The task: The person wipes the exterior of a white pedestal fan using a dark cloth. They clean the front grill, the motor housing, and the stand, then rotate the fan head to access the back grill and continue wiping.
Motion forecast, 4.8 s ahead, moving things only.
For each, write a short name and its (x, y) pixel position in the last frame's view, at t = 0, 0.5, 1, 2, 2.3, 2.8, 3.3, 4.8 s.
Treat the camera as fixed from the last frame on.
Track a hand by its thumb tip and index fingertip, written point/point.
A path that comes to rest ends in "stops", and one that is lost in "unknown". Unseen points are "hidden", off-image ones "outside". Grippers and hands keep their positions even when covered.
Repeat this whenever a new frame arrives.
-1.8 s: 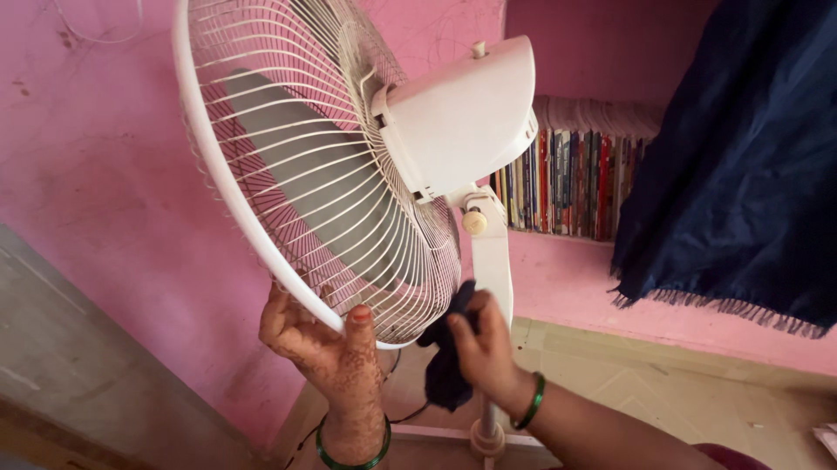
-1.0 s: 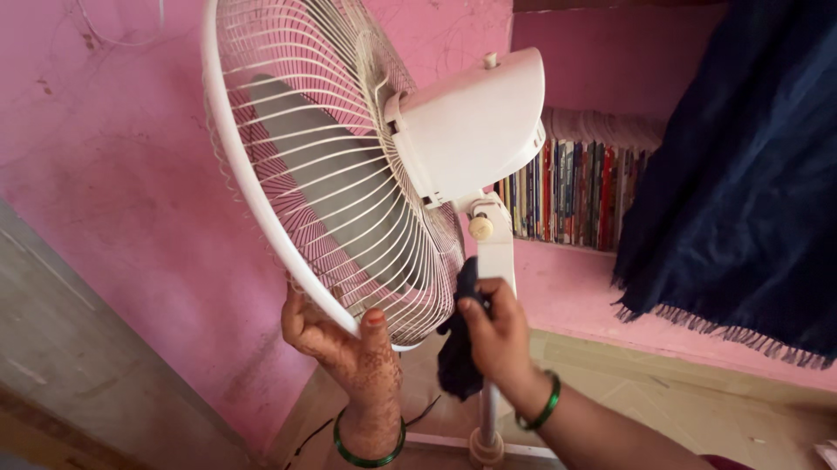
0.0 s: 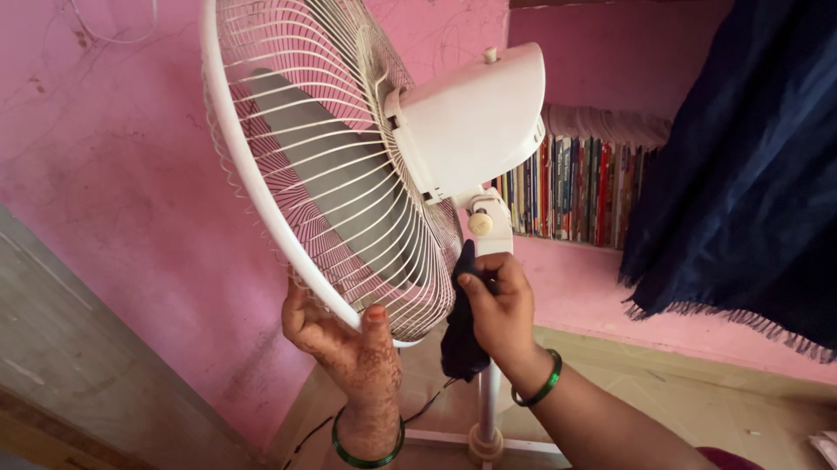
dark navy cloth: (462, 324) (422, 374) (454, 336) (427, 386) (445, 369) (426, 381) (430, 377) (426, 387)
right hand: (465, 281)/(477, 276) (426, 357)/(431, 344) (460, 303)/(474, 295) (422, 359)/(430, 347) (450, 334)/(463, 329) (422, 361)/(428, 348) (430, 352)/(440, 342) (418, 363)/(421, 345)

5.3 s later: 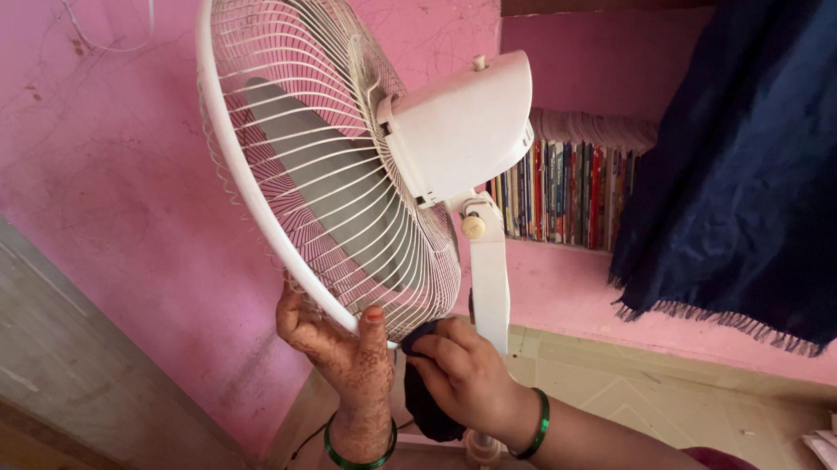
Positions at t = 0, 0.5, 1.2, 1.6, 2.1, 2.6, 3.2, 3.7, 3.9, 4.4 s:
dark navy cloth: (421, 388) (421, 386) (420, 386) (422, 385) (421, 386) (434, 358) (452, 313) (435, 359) (453, 316) (439, 339)
right hand: (414, 363)/(417, 344) (415, 363)/(415, 345) (413, 363)/(415, 344) (415, 361)/(416, 344) (414, 362)/(414, 345) (439, 323)/(452, 314) (440, 252)/(443, 242) (441, 326)/(446, 312) (445, 266)/(443, 255) (443, 292)/(448, 282)

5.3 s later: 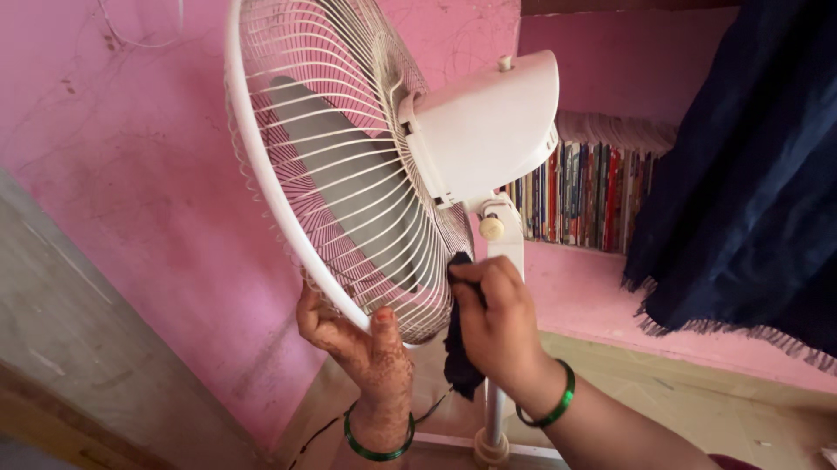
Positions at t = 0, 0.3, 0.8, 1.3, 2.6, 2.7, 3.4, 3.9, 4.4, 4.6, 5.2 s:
dark navy cloth: (458, 333) (426, 386) (445, 303) (454, 306) (445, 292) (441, 292) (398, 179) (344, 204) (363, 197) (336, 204) (448, 247)
left hand: (384, 309)/(312, 286) (390, 310)/(315, 284) (397, 315)/(315, 285) (394, 311)/(322, 285) (395, 312)/(322, 284) (396, 311)/(318, 283) (397, 310)/(324, 284) (394, 313)/(339, 284) (400, 311)/(343, 278) (398, 312)/(342, 284) (399, 312)/(352, 290)
right hand: (461, 287)/(462, 276) (429, 357)/(424, 343) (445, 268)/(450, 224) (462, 271)/(458, 246) (456, 265)/(424, 255) (458, 269)/(424, 256) (423, 226)/(374, 218) (373, 251)/(323, 241) (395, 243)/(343, 226) (360, 258)/(312, 239) (436, 192)/(421, 172)

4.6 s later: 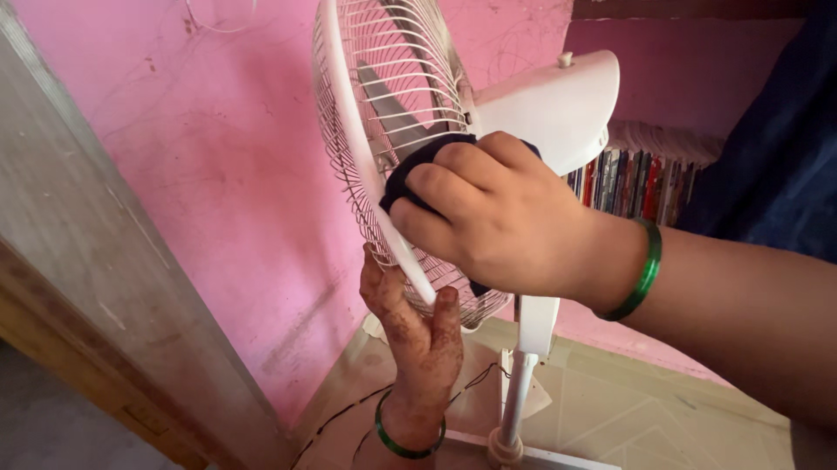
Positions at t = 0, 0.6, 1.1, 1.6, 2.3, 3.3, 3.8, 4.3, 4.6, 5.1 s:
dark navy cloth: (421, 176) (507, 231) (432, 156) (500, 212) (433, 200) (451, 187) (456, 200) (495, 191) (491, 192) (427, 168)
right hand: (437, 228)/(397, 207) (499, 179)/(489, 158) (430, 223)/(390, 194) (488, 139)/(480, 132) (410, 157)/(378, 140) (437, 128)/(407, 109) (437, 133)/(408, 108) (473, 112)/(469, 104) (473, 107)/(468, 96) (416, 136)/(387, 109)

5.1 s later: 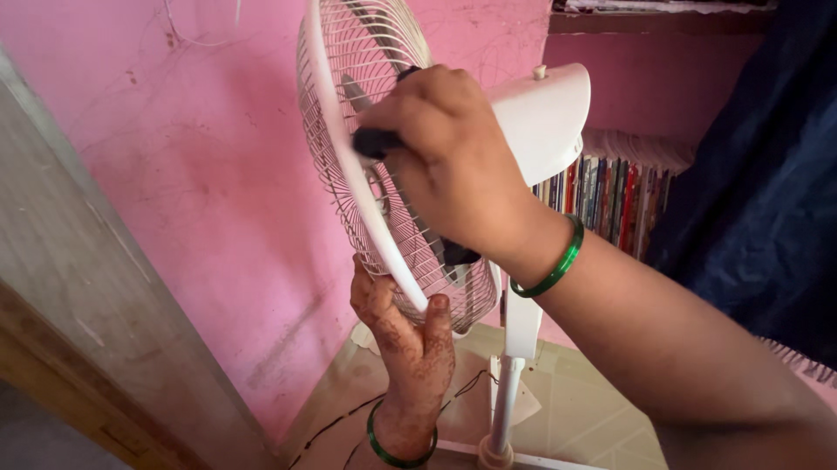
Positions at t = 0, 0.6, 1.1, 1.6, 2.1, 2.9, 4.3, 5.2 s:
dark navy cloth: (412, 176) (472, 185) (450, 173) (486, 211) (487, 219) (469, 210) (494, 275) (490, 278)
right hand: (401, 146)/(372, 121) (454, 117)/(452, 106) (389, 247)/(356, 214) (470, 170)/(467, 154) (482, 198)/(481, 181) (483, 223)/(450, 196) (489, 229)/(481, 207) (498, 271)/(479, 246)

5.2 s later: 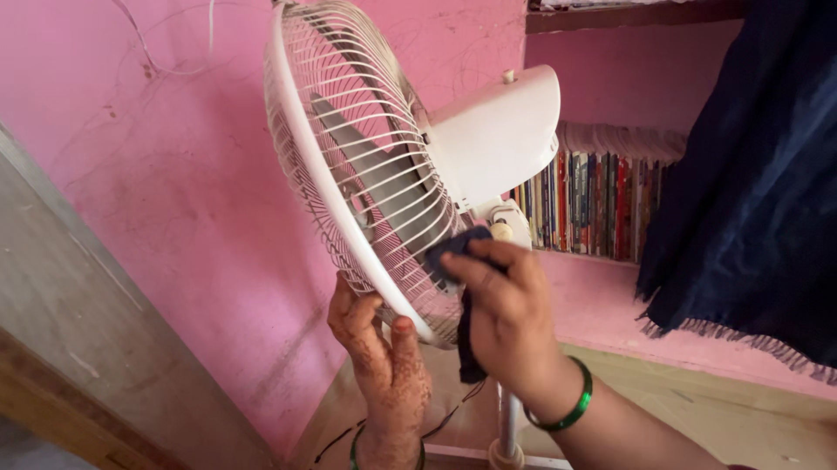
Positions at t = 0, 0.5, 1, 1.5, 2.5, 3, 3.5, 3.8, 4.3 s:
dark navy cloth: (464, 287) (430, 303) (476, 303) (484, 279) (487, 302) (469, 330) (443, 350) (467, 340) (470, 367)
right hand: (473, 280)/(450, 257) (426, 347)/(407, 308) (481, 250)/(467, 232) (472, 226)/(461, 217) (491, 246)/(487, 234) (481, 296)/(483, 277) (446, 355)/(437, 335) (472, 321)/(469, 303) (457, 328)/(465, 309)

